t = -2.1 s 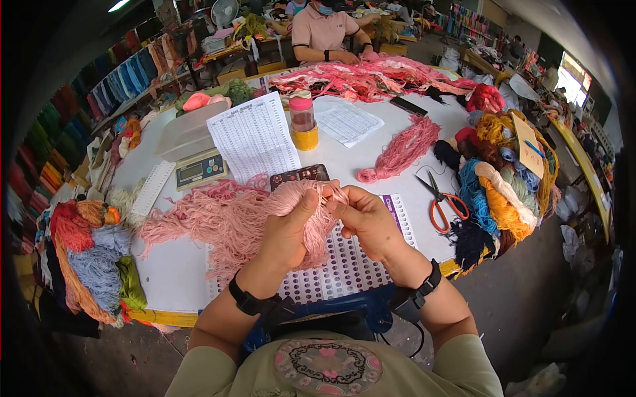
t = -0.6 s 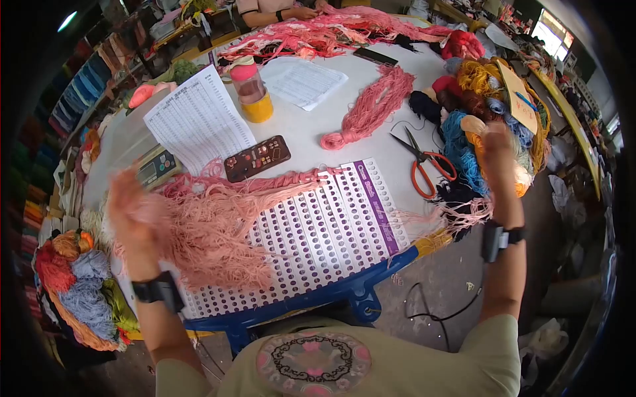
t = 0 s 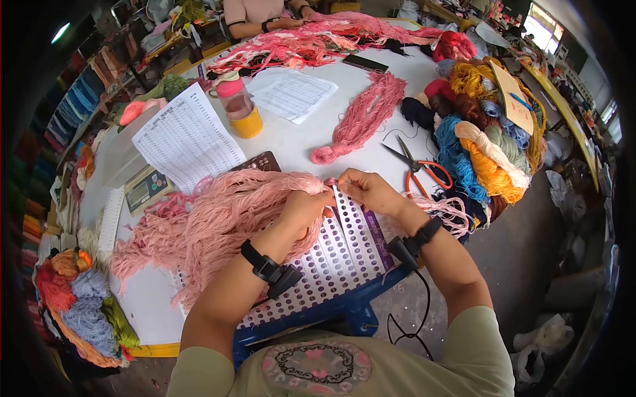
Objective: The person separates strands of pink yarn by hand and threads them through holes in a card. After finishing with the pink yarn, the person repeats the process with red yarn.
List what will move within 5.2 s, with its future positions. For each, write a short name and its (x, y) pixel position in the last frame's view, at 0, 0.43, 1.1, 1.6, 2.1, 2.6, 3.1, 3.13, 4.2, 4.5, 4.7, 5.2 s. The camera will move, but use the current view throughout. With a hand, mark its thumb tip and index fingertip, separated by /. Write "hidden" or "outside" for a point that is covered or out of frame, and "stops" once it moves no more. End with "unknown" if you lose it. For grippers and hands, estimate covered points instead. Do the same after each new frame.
light pink yarn skein: (253, 203) (255, 200) (246, 211) (242, 239) (232, 257) (235, 246) (230, 246) (230, 246) (205, 269) stops
small bunch of pink yarn strands: (439, 210) (445, 212) (341, 190) (294, 195) (279, 203) (279, 195) (280, 208) (280, 209) hidden hidden hidden hidden
left hand: (334, 194)/(334, 196) (327, 188)/(328, 195) (343, 198)/(349, 198) (253, 192)/(260, 198) (211, 200)/(219, 213) (207, 190)/(216, 202) (226, 220)/(229, 233) (224, 219)/(228, 233) (238, 248)/(265, 218) (232, 255)/(267, 228) (252, 258)/(269, 233) (253, 250)/(268, 230)
right hand: (344, 188)/(342, 188) (344, 185)/(341, 179) (341, 193)/(337, 180) (338, 181)/(341, 183) (333, 182)/(335, 183) (335, 181)/(336, 179) (338, 181)/(338, 177) (338, 181)/(338, 177) (257, 258)/(252, 250) (270, 257)/(266, 252) (274, 253)/(269, 250) (280, 247)/(274, 249)

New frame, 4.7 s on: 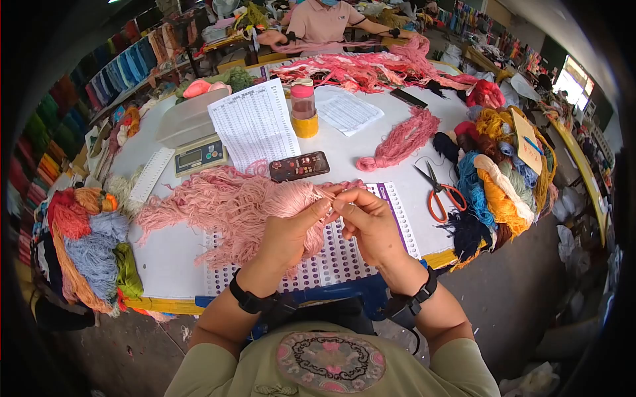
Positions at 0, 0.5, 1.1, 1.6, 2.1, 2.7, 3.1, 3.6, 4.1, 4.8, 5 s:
light pink yarn skein: (280, 208) (282, 207) (282, 205) (284, 207) (283, 205) (286, 206) (267, 222) (270, 195) (303, 191) (307, 183) (309, 183)
small bunch of pink yarn strands: hidden hidden hidden hidden (345, 188) (347, 188) (405, 205) (431, 229) (455, 227) stops
left hand: (326, 199)/(338, 188) (326, 195)/(337, 187) (327, 200)/(340, 191) (322, 195)/(344, 191) (328, 201)/(336, 191) (328, 197)/(341, 187) (203, 172)/(209, 172) (293, 163)/(304, 159) (373, 196)/(372, 198) (377, 190)/(376, 191) (377, 188)/(378, 191)
right hand: (339, 203)/(335, 202) (346, 199)/(339, 201) (358, 189)/(353, 190) (338, 205)/(334, 197) (350, 192)/(343, 195) (349, 194)/(341, 197) (474, 190)/(471, 192) (427, 184)/(425, 182) (382, 191)/(382, 194) (382, 187)/(381, 188) (384, 185)/(381, 182)

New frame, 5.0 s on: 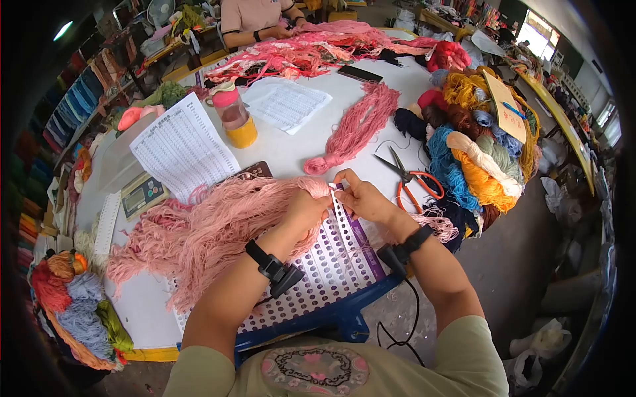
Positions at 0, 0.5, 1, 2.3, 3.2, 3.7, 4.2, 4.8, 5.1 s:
light pink yarn skein: (250, 208) (240, 210) (247, 219) (192, 243) (241, 213) (245, 211) (246, 212) (232, 237) (220, 229)
small bunch of pink yarn strands: (435, 226) (324, 192) (338, 200) (269, 201) (316, 194) (316, 196) (315, 198) (292, 190) (268, 191)
left hand: (331, 196)/(333, 200) (314, 195)/(316, 197) (343, 212)/(348, 210) (122, 200)/(129, 209) (307, 204)/(304, 201) (312, 197)/(315, 206) (288, 187)/(300, 184) (193, 180)/(201, 183) (163, 180)/(165, 179)

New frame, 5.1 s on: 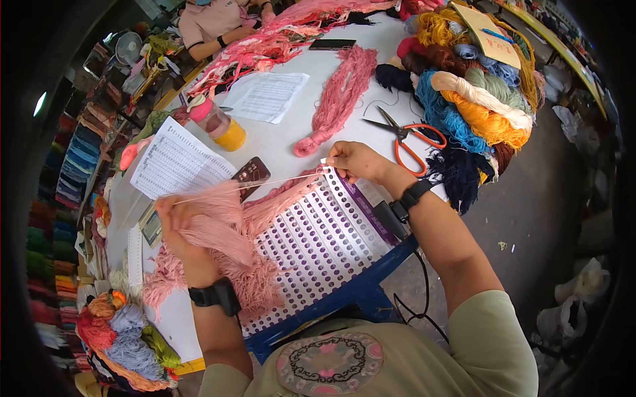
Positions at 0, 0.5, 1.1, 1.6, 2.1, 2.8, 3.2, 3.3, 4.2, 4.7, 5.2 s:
light pink yarn skein: (219, 233) (233, 212) (234, 222) (189, 357) (149, 382) (163, 380) (184, 343) (190, 356) (157, 322) (320, 74) (332, 95)
white perforated card strip: (352, 208) (350, 206) (350, 207) (305, 236) (305, 236) (305, 236) hidden hidden hidden hidden hidden
small bunch of pink yarn strands: (253, 186) (291, 188) (277, 184) hidden hidden hidden hidden hidden hidden hidden hidden
left hand: (157, 204)/(158, 203) (271, 188)/(275, 189) (224, 181)/(231, 176) outside outside (158, 390)/(136, 366) (183, 347)/(183, 334) (206, 382)/(204, 358) (130, 337)/(116, 328) (193, 305)/(190, 295) (202, 326)/(195, 317)
right hand: (326, 160)/(332, 165) (326, 162)/(332, 164) (326, 164)/(331, 165) (216, 366)/(155, 328) unknown

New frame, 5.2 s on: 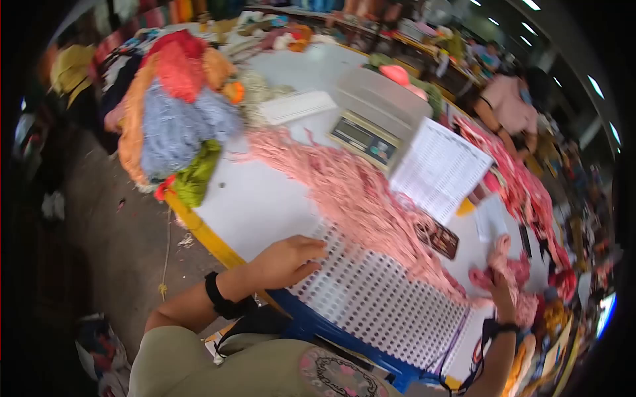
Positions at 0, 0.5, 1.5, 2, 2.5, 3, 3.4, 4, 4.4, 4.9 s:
red yarn skein: hidden hidden (280, 251) (350, 288) (343, 284) (289, 284) (285, 278) (231, 250) (255, 240) (287, 248)
left hand: (313, 265)/(321, 252) (187, 42)/(187, 30) (258, 182)/(285, 166) (359, 272)/(370, 247) (326, 247)/(338, 227) (197, 187)/(202, 183) (241, 305)/(261, 303) (256, 232)/(266, 247) (278, 222)/(290, 230) (311, 218)/(334, 219)
right hand: (490, 283)/(494, 273) (511, 286)/(524, 255) (300, 257)/(306, 240) (354, 290)/(365, 282) (421, 265)/(407, 255) (370, 323)/(364, 316) (312, 292)/(303, 280) (403, 240)/(405, 232) (398, 195)/(404, 189) (312, 244)/(312, 242)

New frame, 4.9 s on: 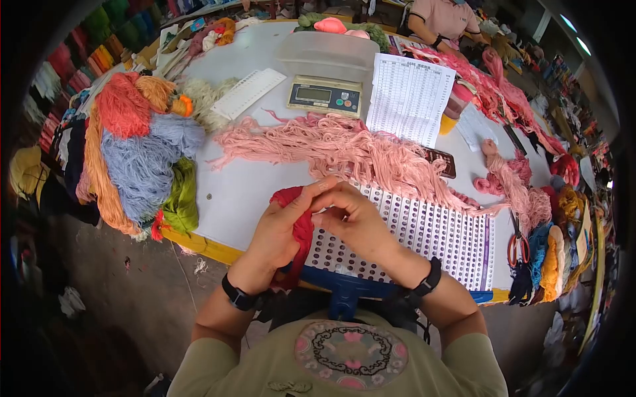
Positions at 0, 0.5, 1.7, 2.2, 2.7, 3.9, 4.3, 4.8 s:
red yarn skein: (296, 226) (303, 224) (268, 198) (281, 189) (286, 191) (282, 208) (259, 192) (283, 188)
single red yarn strand: hidden hidden (327, 244) (344, 237) (343, 237) (246, 142) stops
single red yarn strand: hidden hidden hidden hidden hidden (353, 177) (400, 214) (419, 204)
left hand: (306, 188)/(329, 180) (314, 189)/(333, 183) (317, 186)/(310, 186) (311, 185)/(310, 189) (333, 193)/(336, 190) (278, 146)/(304, 152) (278, 152)/(283, 153) (333, 180)/(330, 185)
right hand: (318, 213)/(317, 211) (336, 210)/(336, 206) (328, 179)/(330, 180) (330, 175)/(332, 168) (331, 177)/(329, 163) (396, 166)/(389, 168) (438, 162)/(436, 154) (341, 180)/(344, 174)

